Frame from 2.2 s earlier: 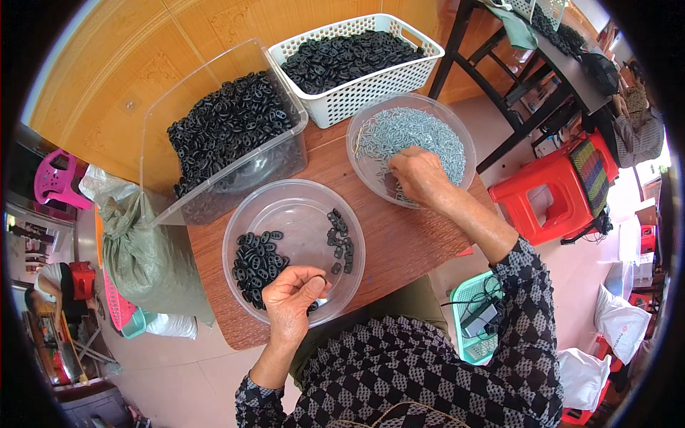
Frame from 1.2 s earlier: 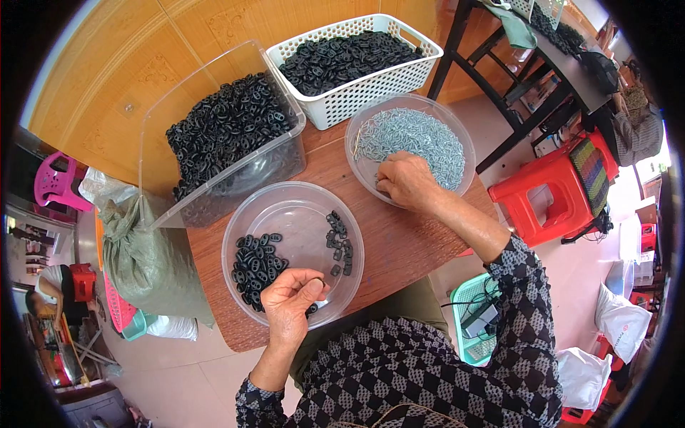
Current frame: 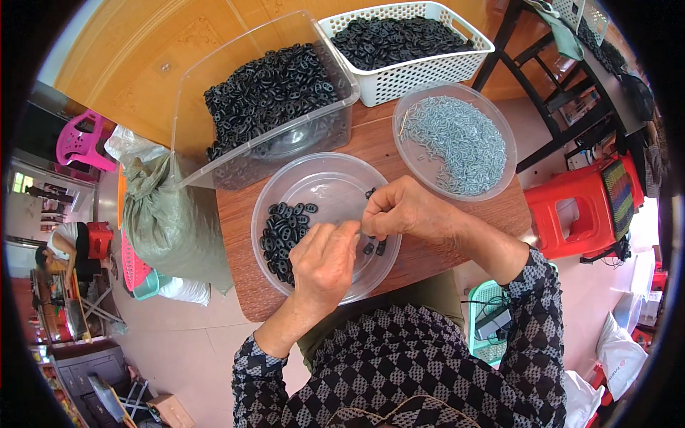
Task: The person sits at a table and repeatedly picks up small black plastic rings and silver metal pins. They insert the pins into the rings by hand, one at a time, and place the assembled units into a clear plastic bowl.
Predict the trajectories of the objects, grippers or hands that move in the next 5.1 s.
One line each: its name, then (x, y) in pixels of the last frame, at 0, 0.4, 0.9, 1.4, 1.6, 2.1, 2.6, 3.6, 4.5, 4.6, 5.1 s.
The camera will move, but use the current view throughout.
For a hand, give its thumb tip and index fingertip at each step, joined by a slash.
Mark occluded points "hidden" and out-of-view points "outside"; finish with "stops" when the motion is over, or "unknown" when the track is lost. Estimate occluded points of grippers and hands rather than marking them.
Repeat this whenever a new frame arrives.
silver metal pin: hidden hidden (343, 224) (350, 217) (354, 215) (351, 227) (348, 237) (340, 244) stops
left hand: (351, 237)/(354, 224) (344, 232)/(347, 225) (341, 225)/(341, 222) (342, 220)/(340, 217) (343, 216)/(341, 217) (346, 230)/(349, 229) (344, 239)/(346, 236) (333, 247)/(335, 243) stops
right hand: (371, 229)/(373, 234) (365, 229)/(367, 234) (356, 225)/(358, 226) (364, 219)/(368, 217) (369, 217)/(373, 215) (360, 229)/(366, 228) (360, 238)/(360, 236) (348, 246)/(346, 247) stops

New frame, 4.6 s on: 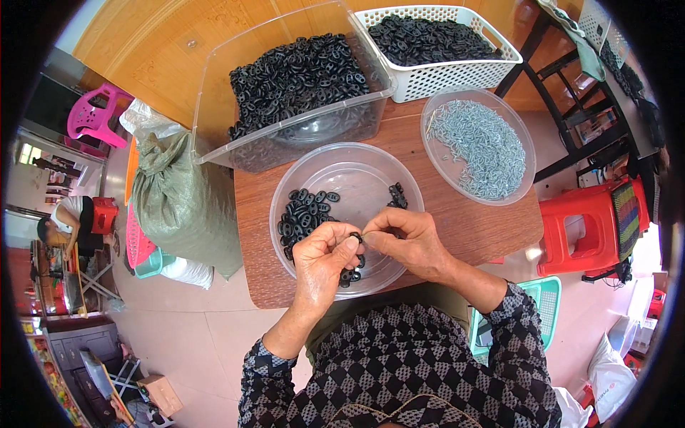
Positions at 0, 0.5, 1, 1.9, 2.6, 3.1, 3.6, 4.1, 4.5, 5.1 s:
small black plastic roller: (355, 236) (357, 237) (357, 240) (330, 244) (337, 235) (339, 232) (337, 233) (344, 241) stops
silver metal pin: (363, 235) (363, 236) (360, 238) (336, 241) (343, 232) (343, 228) (341, 230) (348, 238) (351, 239) hidden
black oval plastic ring: hidden hidden hidden hidden (352, 241) (353, 238) (359, 233) (359, 226) (357, 228) (354, 232)
left hand: (355, 236)/(359, 234) (355, 240)/(360, 232) (356, 244)/(361, 238) (327, 244)/(329, 236) (336, 236)/(338, 231) (338, 234)/(337, 230) (330, 234)/(334, 230) (339, 242)/(340, 230) (344, 242)/(344, 231) (345, 243)/(343, 233)
right hand: (371, 238)/(369, 238) (370, 240)/(368, 239) (366, 243)/(373, 244) (365, 260)/(362, 251) (364, 248)/(361, 242) (358, 250)/(358, 233) (365, 235)/(362, 230) (368, 226)/(361, 219) (367, 227)/(361, 221) (363, 230)/(358, 222)

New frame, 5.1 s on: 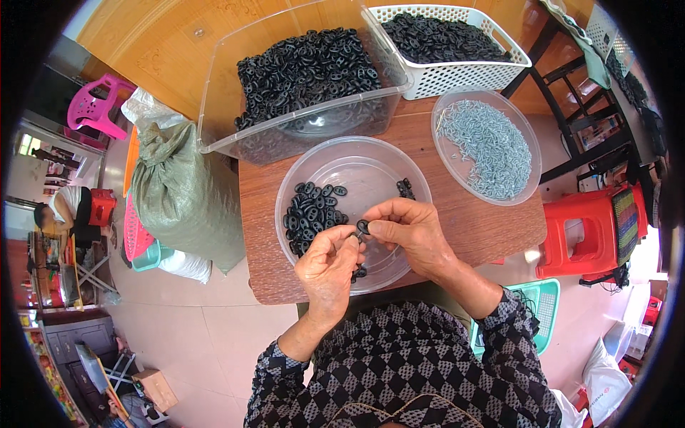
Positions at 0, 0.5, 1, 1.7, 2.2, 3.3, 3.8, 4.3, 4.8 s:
black oval plastic ring: (364, 227) (360, 230) (359, 233) (360, 233) (363, 235) (361, 235) (357, 236) (355, 241) (357, 245)
left hand: (354, 238)/(353, 228) (355, 239)/(348, 220) (359, 240)/(356, 218) (353, 235)/(352, 220) (356, 238)/(357, 226) (356, 245)/(354, 224) (356, 246)/(350, 223) (354, 250)/(349, 226) (353, 255)/(348, 237)
right hand: (372, 225)/(367, 218) (371, 231)/(364, 223) (371, 234)/(365, 228) (365, 249)/(366, 226) (368, 246)/(368, 226) (366, 252)/(369, 228) (363, 252)/(365, 227) (357, 256)/(363, 231) (360, 256)/(363, 235)

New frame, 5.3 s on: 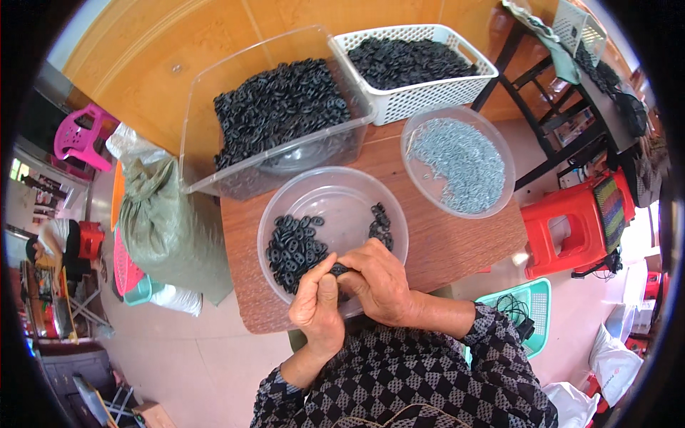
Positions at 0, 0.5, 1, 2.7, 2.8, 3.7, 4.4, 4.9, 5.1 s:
small black plastic roller: (339, 270) (419, 90) hidden hidden hidden hidden hidden hidden hidden
black oval plastic ring: (339, 270) (419, 90) hidden hidden hidden hidden hidden hidden hidden
silver metal pin: hidden hidden hidden hidden hidden (362, 244) (385, 233) (369, 254) (357, 261)
left hand: (331, 275)/(331, 259) (303, 261)/(298, 247) (335, 270)/(334, 259) (344, 264)/(337, 254) (343, 263)/(336, 253) (355, 243)/(355, 238) (368, 263)/(375, 254) (346, 255)/(346, 257) (340, 260)/(340, 253)
right hand: (344, 276)/(348, 261) (426, 94)/(425, 86) (411, 150)/(408, 143) (346, 258)/(346, 271) (347, 256)/(346, 270) (374, 242)/(371, 248) (395, 234)/(391, 234) (377, 257)/(376, 251) (365, 262)/(365, 258)

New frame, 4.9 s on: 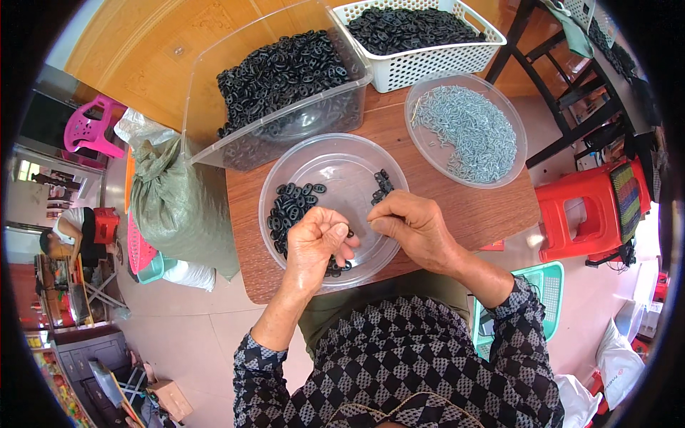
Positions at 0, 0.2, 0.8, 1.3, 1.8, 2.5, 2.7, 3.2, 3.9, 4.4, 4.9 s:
silver metal pin: (369, 223) (357, 230) (351, 232) (350, 233) (352, 232) (348, 230) (346, 229) (346, 235) (339, 236) (304, 228) (309, 233)
small black plastic roller: (349, 232) (342, 232) (344, 232) (344, 233) (345, 233) (344, 230) (340, 230) (342, 236) (335, 237) (298, 229) (303, 236)
left hand: (346, 224)/(346, 226) (339, 228)/(340, 221) (345, 237)/(340, 218) (345, 237)/(339, 220) (346, 237)/(340, 220) (345, 237)/(338, 223) (342, 236)/(335, 222) (343, 240)/(336, 227) (339, 242)/(331, 228) (300, 231)/(296, 222) (303, 236)/(300, 229)
right hand: (378, 226)/(376, 220) (365, 231)/(365, 227) (360, 235)/(360, 231) (359, 236)/(360, 232) (360, 235)/(361, 232) (355, 232)/(355, 229) (352, 232)/(352, 226) (351, 238)/(354, 235) (345, 240)/(353, 240) (349, 226)/(344, 219) (348, 235)/(345, 231)

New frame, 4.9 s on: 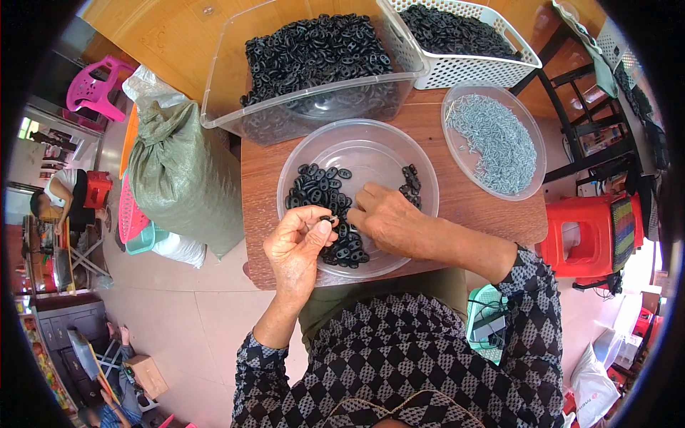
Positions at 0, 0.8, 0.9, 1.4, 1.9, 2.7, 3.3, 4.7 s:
silver metal pin: (334, 218) (350, 211) (349, 212) (351, 208) (354, 212) (353, 206) (354, 203) (361, 218)
small black plastic roller: (327, 220) (344, 213) (343, 214) (346, 212) (350, 215) (348, 210) (348, 209) (358, 220)
left hand: (328, 220)/(325, 213) (344, 213)/(344, 208) (345, 214)/(343, 207) (345, 213)/(345, 211) (348, 217)/(347, 208) (349, 210)/(349, 207) (347, 207)/(347, 204) (357, 221)/(351, 208)
right hand: (368, 225)/(366, 221) (368, 227)/(376, 224) (367, 229)/(375, 223) (370, 223)/(370, 213) (379, 209)/(371, 200) (378, 204)/(375, 199) (377, 208)/(372, 199) (374, 209)/(372, 200)

